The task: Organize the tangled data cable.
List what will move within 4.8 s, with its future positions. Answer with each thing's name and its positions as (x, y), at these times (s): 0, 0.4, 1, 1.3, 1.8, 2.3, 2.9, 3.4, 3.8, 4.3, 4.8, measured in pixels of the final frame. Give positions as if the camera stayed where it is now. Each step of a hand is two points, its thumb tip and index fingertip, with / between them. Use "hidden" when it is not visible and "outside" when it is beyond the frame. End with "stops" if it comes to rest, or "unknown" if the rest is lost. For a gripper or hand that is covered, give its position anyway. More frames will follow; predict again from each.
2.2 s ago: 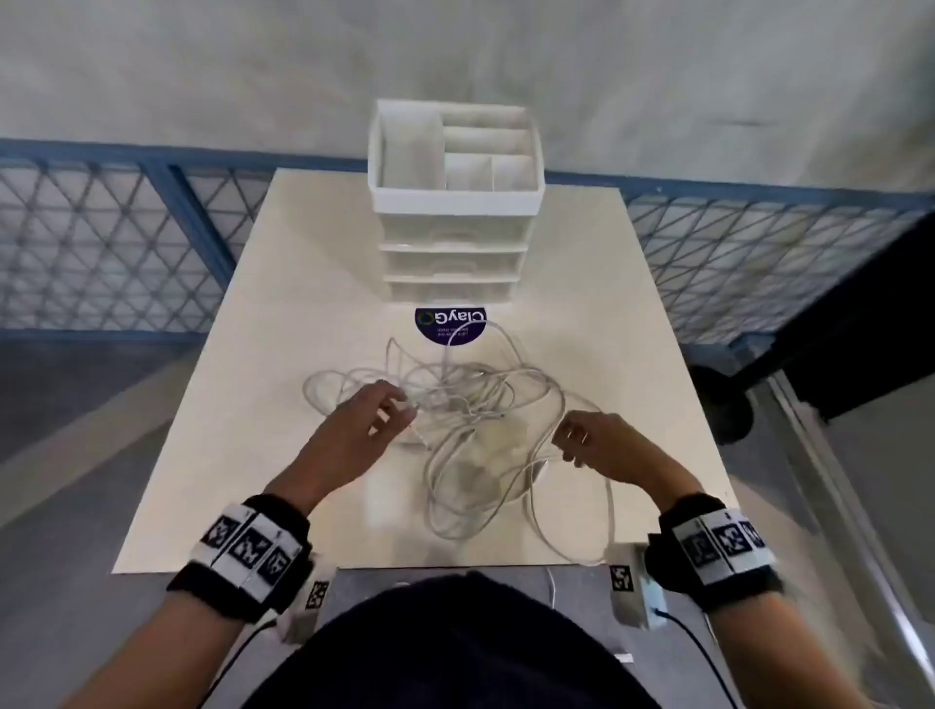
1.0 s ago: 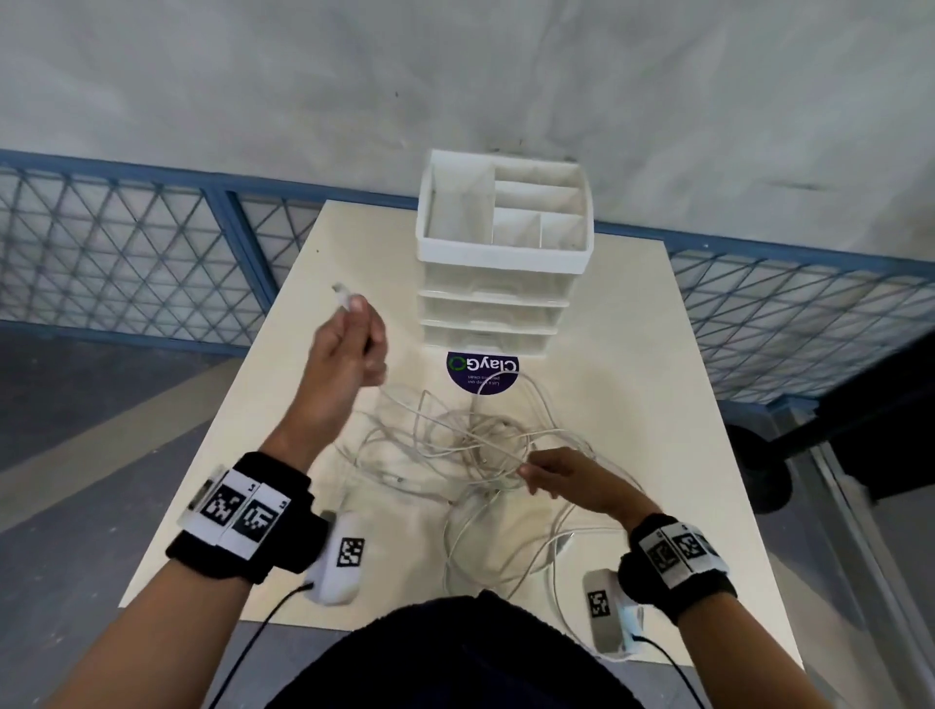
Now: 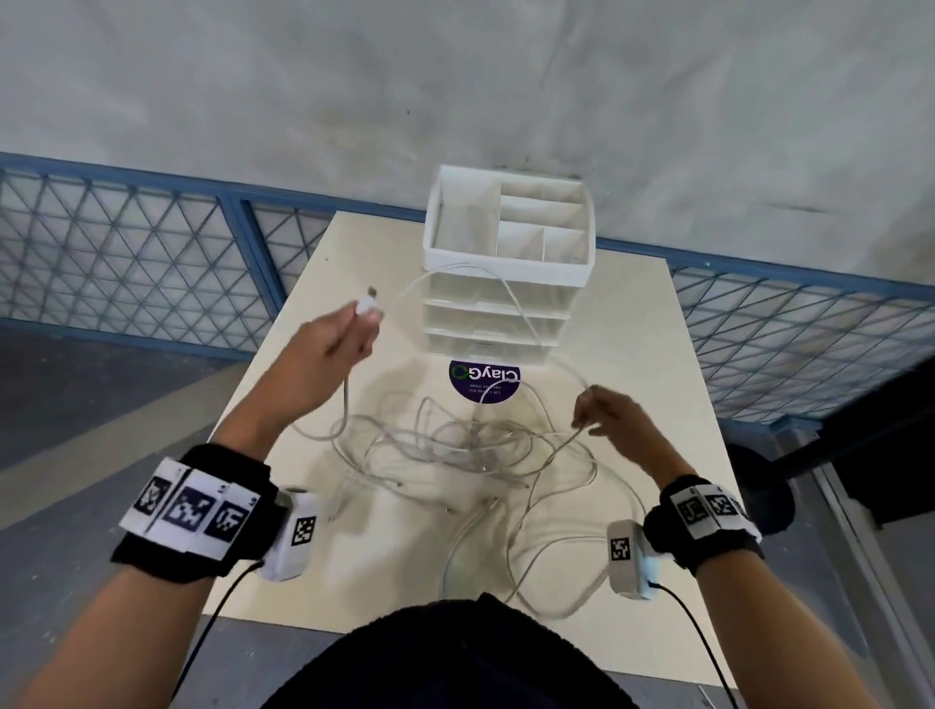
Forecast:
white data cable bundle: (482, 443) (489, 456) (497, 476) (496, 473) (469, 471) (469, 453) (458, 465) (461, 465) (453, 456) (476, 452) (484, 444)
left hand: (379, 306)/(369, 343) (387, 454)/(377, 469) (408, 483)/(395, 495) (431, 473)/(413, 491) (421, 429)/(423, 453) (413, 357)/(438, 377) (436, 334)/(472, 336) (458, 340)/(487, 372) (414, 294)/(435, 341) (497, 412)/(487, 394) (422, 342)/(418, 362)
right hand: (583, 404)/(580, 418) (668, 316)/(663, 316) (597, 504)/(594, 481) (482, 567)/(489, 545) (502, 442)/(487, 438) (500, 425)/(501, 440) (455, 443)/(465, 464) (448, 419)/(433, 443) (459, 405)/(471, 446) (500, 364)/(527, 408) (544, 402)/(563, 401)

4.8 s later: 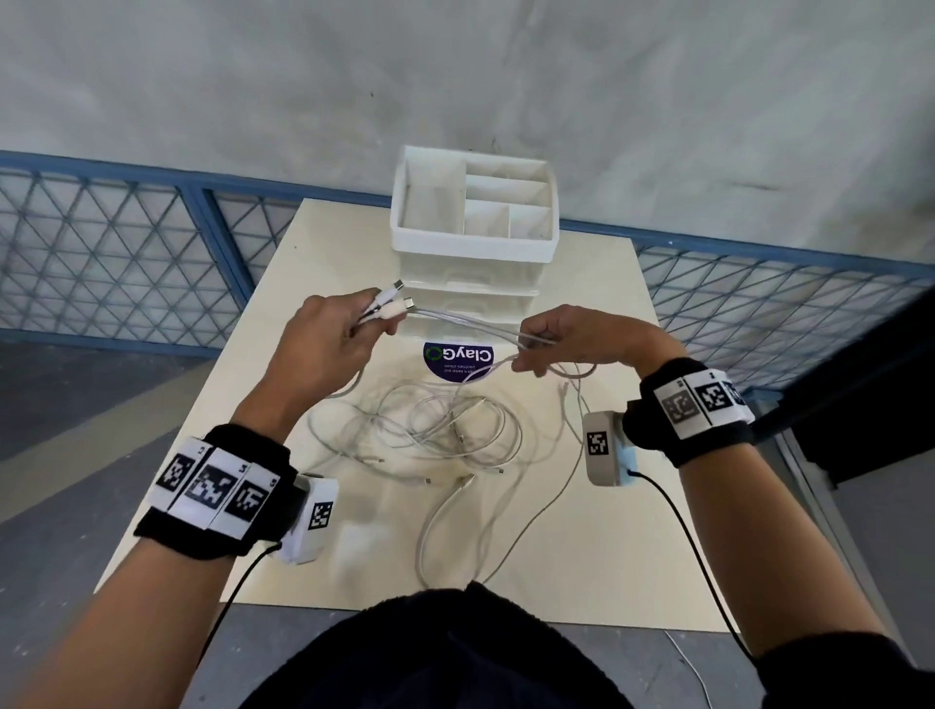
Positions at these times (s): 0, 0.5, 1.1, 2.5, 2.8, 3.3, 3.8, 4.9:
white data cable bundle: (456, 409) (456, 400) (466, 408) (469, 416) (457, 419) (453, 422) (457, 430) (454, 439)
left hand: (390, 312)/(388, 332) (355, 196)/(357, 218) (407, 203)/(406, 218) (329, 123)/(335, 172) (390, 151)/(385, 192) (360, 208)/(358, 254) (341, 324)/(296, 353) (378, 489)/(348, 506)
right hand: (512, 368)/(531, 367) (526, 340)/(516, 328) (482, 370)/(472, 320) (581, 406)/(575, 402) (518, 394)/(555, 312) (492, 287)/(490, 314) (628, 353)/(653, 399) (410, 495)/(404, 493)

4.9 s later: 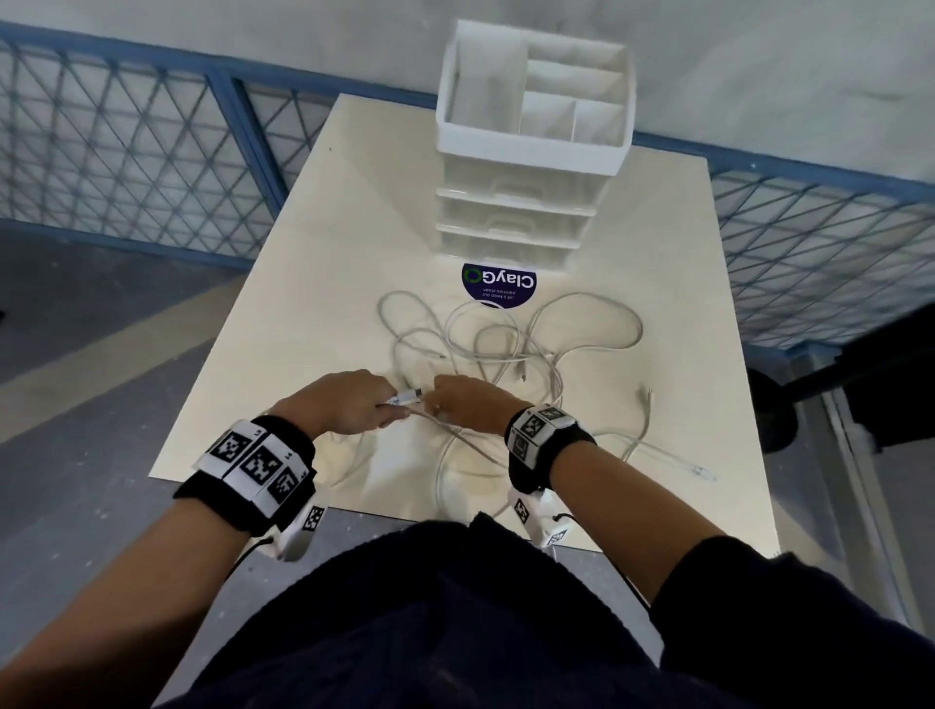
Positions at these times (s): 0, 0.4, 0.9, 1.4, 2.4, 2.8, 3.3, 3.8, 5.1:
white data cable bundle: (489, 365) (488, 380) (497, 362) (510, 319) (534, 212) (531, 209) (486, 397) (480, 380) (477, 273)
left hand: (410, 408)/(380, 422) (447, 309)/(441, 317) (492, 209)/(504, 247) (324, 43)/(358, 84) (366, 100)/(372, 130) (349, 170)/(347, 189) (344, 355)/(333, 368) (360, 351)/(356, 350) (317, 88)/(333, 137)
right hand: (441, 417)/(435, 414) (504, 296)/(504, 289) (519, 176)/(524, 180) (532, 265)/(561, 307) (658, 244)/(685, 292) (727, 212)/(759, 266) (577, 409)/(596, 418) (517, 310)/(521, 313) (551, 278)/(583, 310)

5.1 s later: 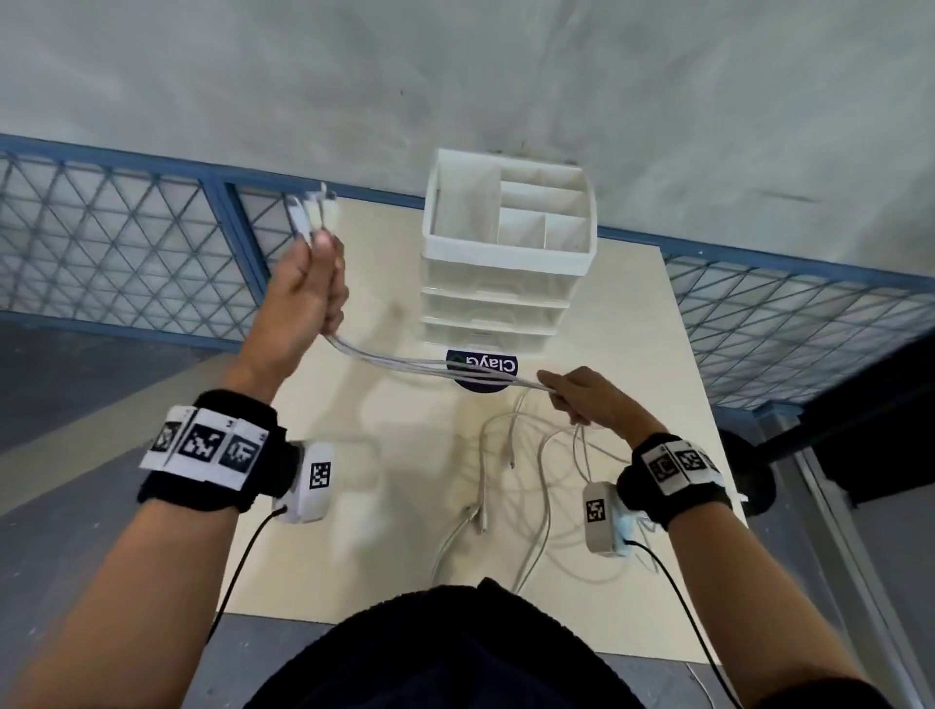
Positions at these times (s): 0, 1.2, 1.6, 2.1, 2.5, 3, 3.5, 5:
white data cable bundle: (467, 376) (516, 362) (503, 442) (507, 451) (463, 471) (475, 425) (459, 390) (513, 457)
left hand: (322, 226)/(336, 267) (363, 347)/(354, 371) (373, 396)/(362, 426) (400, 423)/(384, 442) (441, 357)/(458, 409) (480, 297)/(486, 343) (287, 198)/(321, 235) (436, 334)/(439, 367)
right hand: (535, 372)/(568, 403) (680, 367)/(707, 397) (555, 430)/(557, 435) (459, 509)/(460, 491) (466, 366)/(474, 357) (525, 297)/(448, 306) (501, 429)/(535, 458) (618, 438)/(652, 401)

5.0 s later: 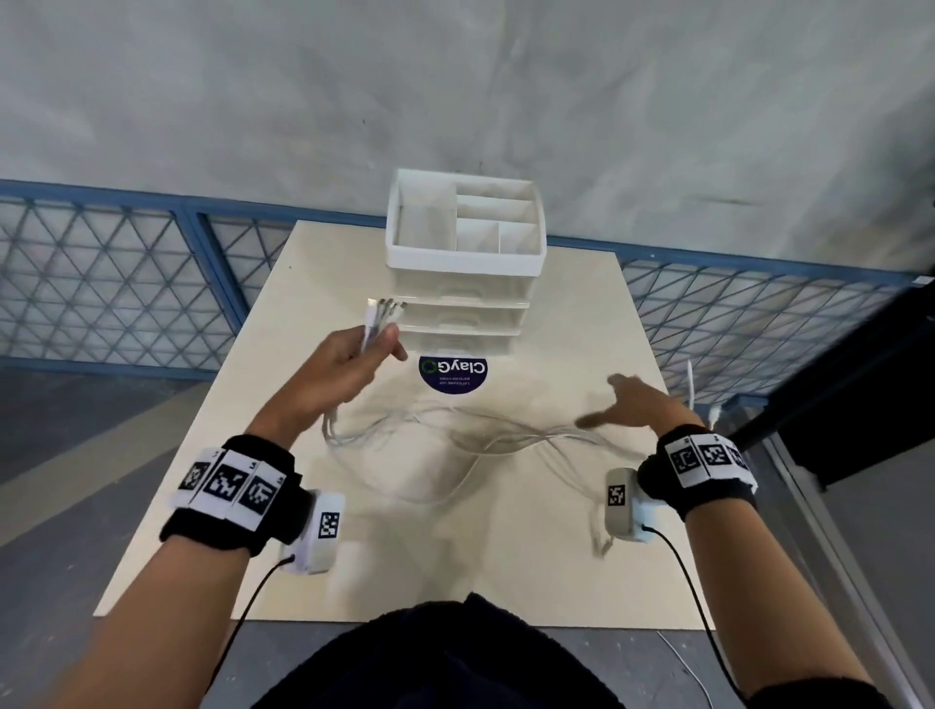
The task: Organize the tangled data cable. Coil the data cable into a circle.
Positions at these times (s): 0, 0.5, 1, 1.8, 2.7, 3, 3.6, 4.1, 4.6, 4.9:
white data cable bundle: (475, 434) (431, 415) (438, 416) (470, 369) (482, 295) (440, 246) (436, 314) (392, 359) (453, 369) (457, 379)
left hand: (398, 326)/(402, 357) (424, 300)/(457, 338) (439, 303)/(470, 332) (342, 281)/(353, 297) (392, 290)/(373, 339) (412, 283)/(418, 321) (441, 307)/(473, 312) (319, 261)/(341, 280) (457, 339)/(470, 384) (479, 391)/(465, 415)
right hand: (578, 420)/(608, 386) (436, 296)/(423, 278) (447, 290)/(433, 282) (461, 340)/(479, 375) (508, 279)/(531, 321) (475, 283)/(472, 325) (451, 314)/(431, 350) (467, 391)/(496, 427) (456, 319)/(488, 355) (454, 326)/(507, 349)

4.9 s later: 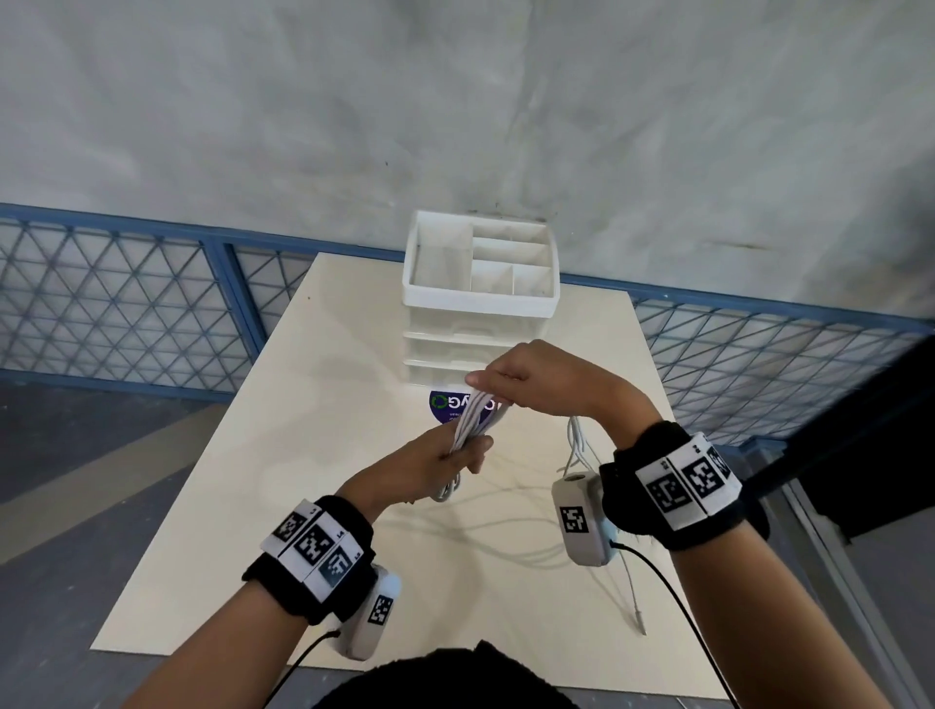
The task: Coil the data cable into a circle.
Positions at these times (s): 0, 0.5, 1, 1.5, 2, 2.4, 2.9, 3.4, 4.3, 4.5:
white data cable bundle: (467, 424) (462, 403) (454, 403) (457, 411) (423, 389) (388, 387) (463, 422) (471, 444) (443, 406) (439, 409)
left hand: (489, 436)/(474, 460) (468, 418)/(434, 464) (476, 394)/(463, 435) (485, 414)/(480, 434) (438, 348)/(467, 375) (407, 367)/(398, 378) (467, 400)/(466, 450) (495, 452)/(496, 465) (463, 396)/(478, 422) (458, 399)/(481, 413)
right hand: (467, 372)/(518, 397) (509, 338)/(546, 363) (491, 351)/(478, 394) (483, 358)/(501, 408) (471, 394)/(425, 447) (462, 424)/(487, 454) (469, 368)/(497, 404) (462, 388)/(512, 403) (472, 358)/(452, 391) (459, 369)/(460, 405)

